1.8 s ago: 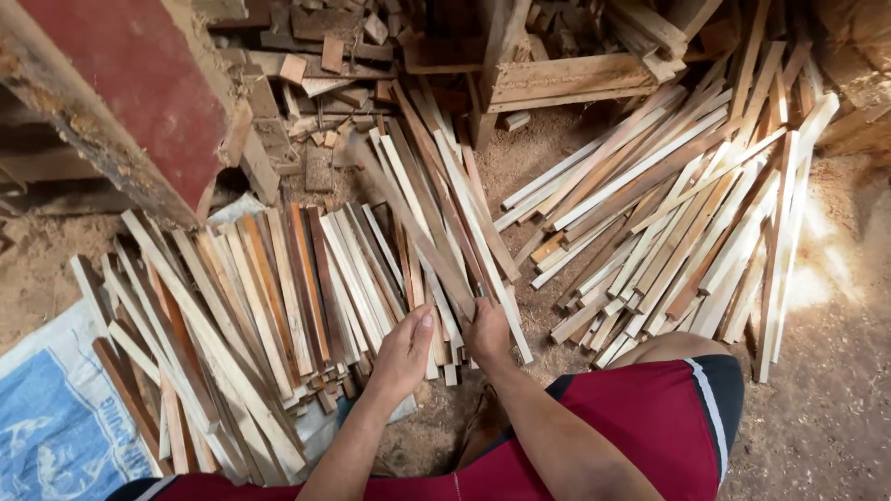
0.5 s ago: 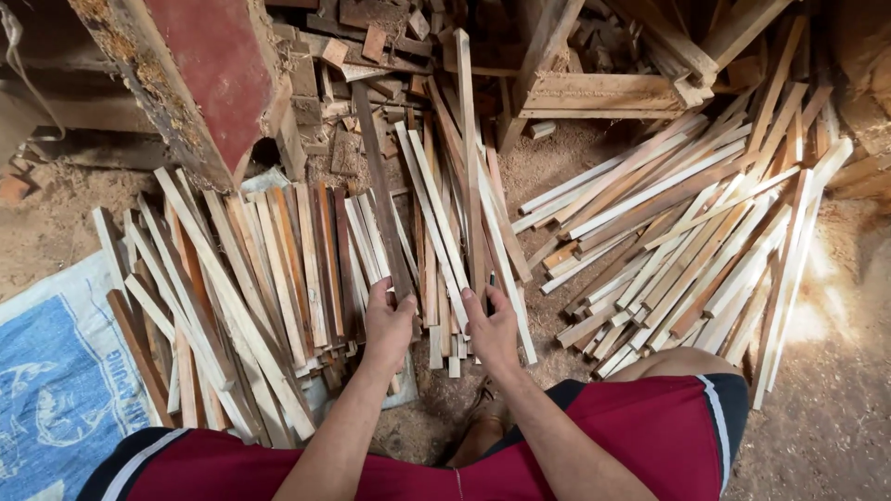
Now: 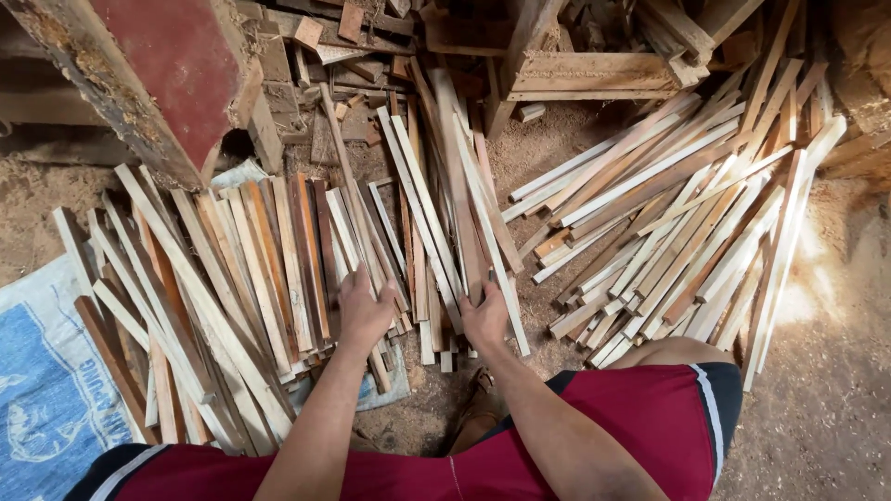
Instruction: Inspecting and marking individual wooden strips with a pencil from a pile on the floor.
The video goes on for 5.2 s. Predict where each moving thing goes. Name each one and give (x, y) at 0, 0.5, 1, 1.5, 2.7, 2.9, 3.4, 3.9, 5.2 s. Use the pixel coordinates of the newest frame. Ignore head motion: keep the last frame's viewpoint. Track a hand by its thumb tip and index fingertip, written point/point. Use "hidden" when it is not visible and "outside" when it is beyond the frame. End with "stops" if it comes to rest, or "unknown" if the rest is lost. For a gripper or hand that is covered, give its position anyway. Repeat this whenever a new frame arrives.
wide brown wooden slat with a dark-stained end: (458, 184) (395, 210) (435, 199) (450, 119) (231, 231) (240, 232) (222, 244) (205, 237) (193, 288)
dark green pencil: (491, 277) (489, 288) (485, 302) (479, 322) (458, 315) (463, 313) (468, 329) (435, 316) (478, 309)
thin white wooden strip: (418, 216) (418, 216) (386, 242) (327, 218) (239, 212) (242, 214) (227, 221) (216, 207) (203, 264)
gray-brown wooden strip: (354, 209) (328, 199) stops
left hand: (392, 280)/(362, 265) (413, 307)/(408, 295) (415, 279)/(414, 278) (395, 296)/(386, 285) (398, 312)/(391, 277) (388, 307)/(380, 274) (367, 305)/(357, 277) (419, 339)/(412, 309) (351, 317)/(341, 290)
right hand: (460, 297)/(477, 285) (446, 307)/(448, 291) (416, 355)/(428, 331) (448, 326)/(460, 297) (436, 342)/(437, 309) (440, 336)/(441, 309) (429, 346)/(457, 289) (413, 309)/(392, 306) (458, 313)/(446, 316)

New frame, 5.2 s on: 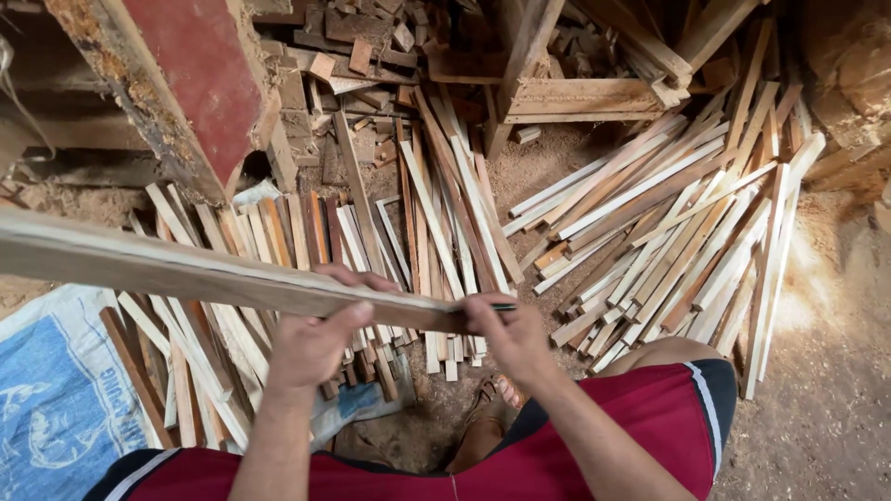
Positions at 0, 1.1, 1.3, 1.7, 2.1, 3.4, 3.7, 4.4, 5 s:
wide brown wooden slat with a dark-stained end: (237, 284) (388, 284) (394, 287) (389, 285) (395, 289) (388, 283) (376, 282) (289, 278) (263, 243)
dark green pencil: (487, 308) (468, 287) (443, 268) (448, 276) (456, 277) (460, 283) (460, 291) (492, 315) (521, 299)
thin white wooden strip: (244, 264) (404, 272) (397, 251) (394, 249) (400, 254) (396, 252) (387, 258) (298, 259) (268, 223)
left hand: (373, 311)/(364, 286) (448, 337)/(453, 301) (458, 351)/(449, 352) (455, 350)/(449, 344) (458, 348)/(451, 339) (462, 351)/(449, 339) (451, 350)/(448, 334) (371, 309)/(365, 280) (398, 290)/(387, 262)
right hand: (468, 311)/(458, 315) (457, 297)/(435, 272) (420, 272)/(399, 249) (430, 283)/(405, 262) (431, 284)/(411, 261) (436, 280)/(409, 278) (438, 296)/(409, 297) (480, 308)/(463, 318) (519, 284)/(499, 287)

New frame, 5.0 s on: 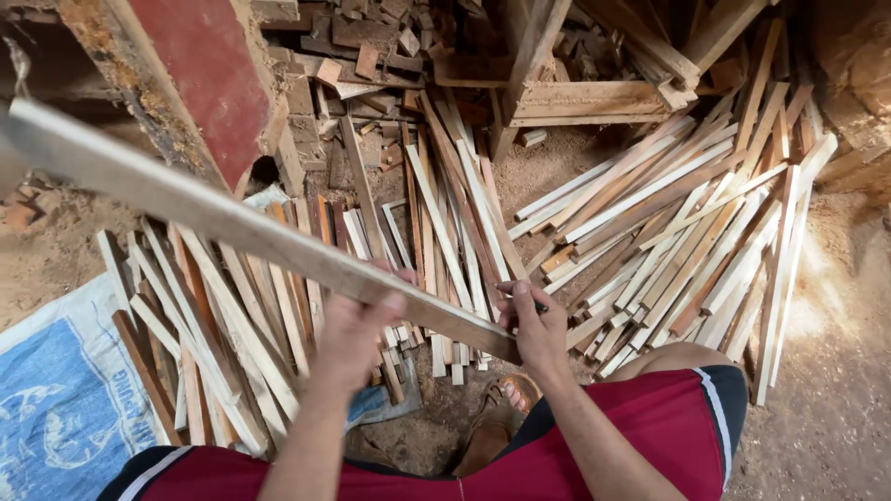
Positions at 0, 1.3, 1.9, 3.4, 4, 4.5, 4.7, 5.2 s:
wide brown wooden slat with a dark-stained end: (271, 244) (254, 162) (215, 193) (448, 184) (464, 205) (478, 200) (477, 197) (480, 188)
dark green pencil: (526, 299) (466, 285) (459, 305) hidden hidden hidden hidden hidden
thin white wooden strip: (276, 224) (264, 148) (225, 178) (267, 289) hidden hidden hidden hidden
thin cream wooden strip: (441, 230) (441, 230) (441, 230) hidden (446, 219) (453, 218) (455, 217) (459, 245)
left hand: (404, 290)/(394, 262) (449, 338)/(443, 315) (411, 305)/(387, 253) (455, 273)/(460, 269) (457, 291)/(465, 299) (475, 301)/(463, 299) (478, 303)/(466, 300) (466, 296)/(460, 282)
right hand: (524, 285)/(504, 287) (438, 272)/(424, 286) (445, 307)/(435, 305) (455, 303)/(487, 277) (483, 300)/(493, 280) (490, 293)/(504, 275) (492, 293)/(507, 280) (494, 290)/(511, 272)

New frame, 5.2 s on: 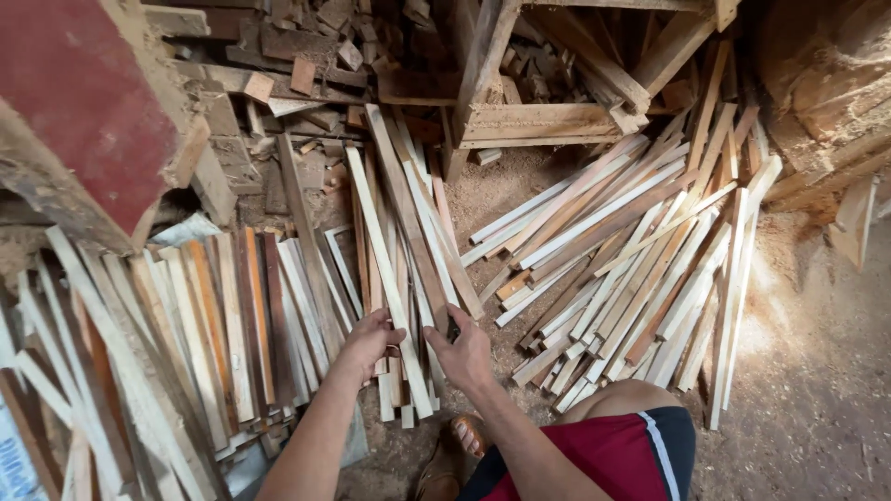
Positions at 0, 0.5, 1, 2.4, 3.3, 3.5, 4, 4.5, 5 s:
wide brown wooden slat with a dark-stained end: (409, 220) (308, 203) (172, 332) (119, 356) (152, 313) (145, 283) (75, 296) (68, 368) (96, 382)
dark green pencil: hidden hidden hidden (350, 408) (442, 389) (352, 397) (365, 412) (390, 412) (420, 403)
thin cream wooden strip: (388, 281) (150, 311) (136, 340) (102, 337) (138, 298) (135, 258) (48, 274) (51, 363) (76, 376)
left hand: (400, 335)/(396, 317) (277, 332)/(279, 313) (292, 396)/(277, 361) (342, 445)/(339, 403) (337, 424)/(341, 377) (373, 426)/(370, 407) (346, 428)/(347, 404) (303, 419)/(300, 375) (279, 413)/(275, 371)
right hand: (423, 333)/(445, 309) (396, 380)/(418, 332) (390, 418)/(382, 383) (312, 402)/(296, 402) (429, 390)/(415, 360) (334, 404)/(305, 377) (337, 401)/(306, 399) (360, 419)/(348, 413) (397, 400)/(388, 403)

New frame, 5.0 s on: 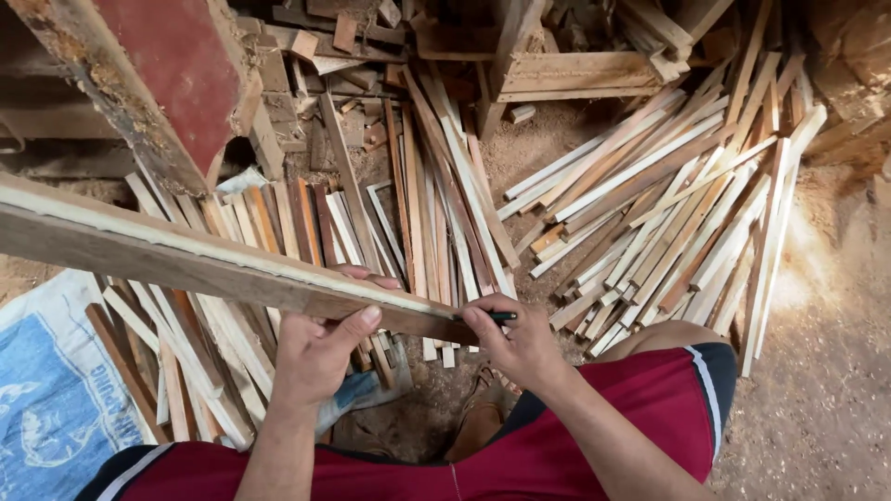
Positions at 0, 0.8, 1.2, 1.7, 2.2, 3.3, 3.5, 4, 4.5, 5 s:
wide brown wooden slat with a dark-stained end: (237, 276) (246, 286) (229, 279) (202, 256) (223, 274) (355, 302) (360, 301) (370, 294) (358, 294) (318, 287)
dark green pencil: (490, 316) (521, 313) (518, 313) (454, 323) (488, 321) (486, 284) (439, 319) (422, 296) (425, 298) (443, 309)
thin cream wooden strip: (239, 256) (253, 269) (236, 262) (209, 232) (230, 256) (361, 284) (367, 275) (375, 266) (363, 263) (328, 269)
left hand: (379, 312)/(370, 280) (341, 301)/(329, 267) (345, 301)/(333, 265) (401, 328)/(396, 288) (372, 321)/(365, 278) (388, 318)/(392, 288) (426, 341)/(422, 337) (433, 347)/(436, 342) (431, 339)/(424, 342) (394, 324)/(399, 302)
right hand: (469, 313)/(461, 317) (508, 307)/(498, 305) (506, 307)/(496, 303) (435, 326)/(422, 327) (474, 323)/(466, 331) (468, 280)/(453, 256) (422, 320)/(384, 296) (400, 302)/(374, 285) (396, 305)/(374, 290) (421, 311)/(400, 312)

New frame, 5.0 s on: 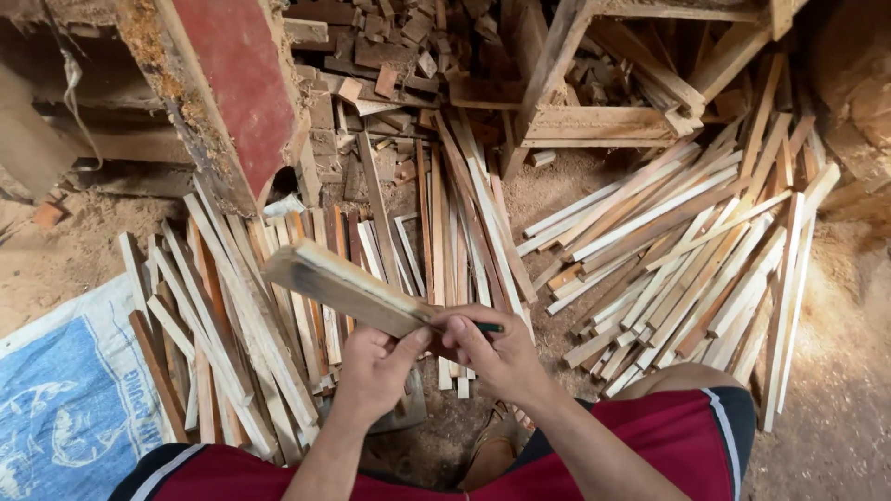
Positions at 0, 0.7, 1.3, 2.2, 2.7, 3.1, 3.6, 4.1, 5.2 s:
wide brown wooden slat with a dark-stained end: (359, 299) (351, 300) (347, 285) (195, 314) (442, 232) (507, 214) (472, 227) (506, 194) (329, 266)
dark green pencil: (473, 326) (476, 326) (509, 354) hidden hidden (538, 311) (516, 317) hidden (502, 326)
thin cream wooden strip: (369, 284) (359, 282) (344, 263) hidden hidden hidden hidden hidden hidden
thin tan wooden strip: hidden hidden hidden hidden hidden (463, 255) (455, 247) (491, 246) (335, 260)
left hand: (426, 338)/(431, 318) (420, 336)/(424, 301) (330, 279)/(330, 270) (222, 325)/(234, 321) (477, 325)/(468, 323) (477, 336)/(459, 329) (472, 330)/(446, 322) (525, 363)/(526, 340) (445, 327)/(439, 302)
right hand: (453, 326)/(433, 327) (454, 327)/(438, 325) (489, 345)/(490, 368) (305, 408)/(316, 374) (498, 354)/(513, 332) (517, 308)/(527, 299) (499, 317)/(503, 307) (518, 300)/(526, 290) (484, 362)/(486, 326)

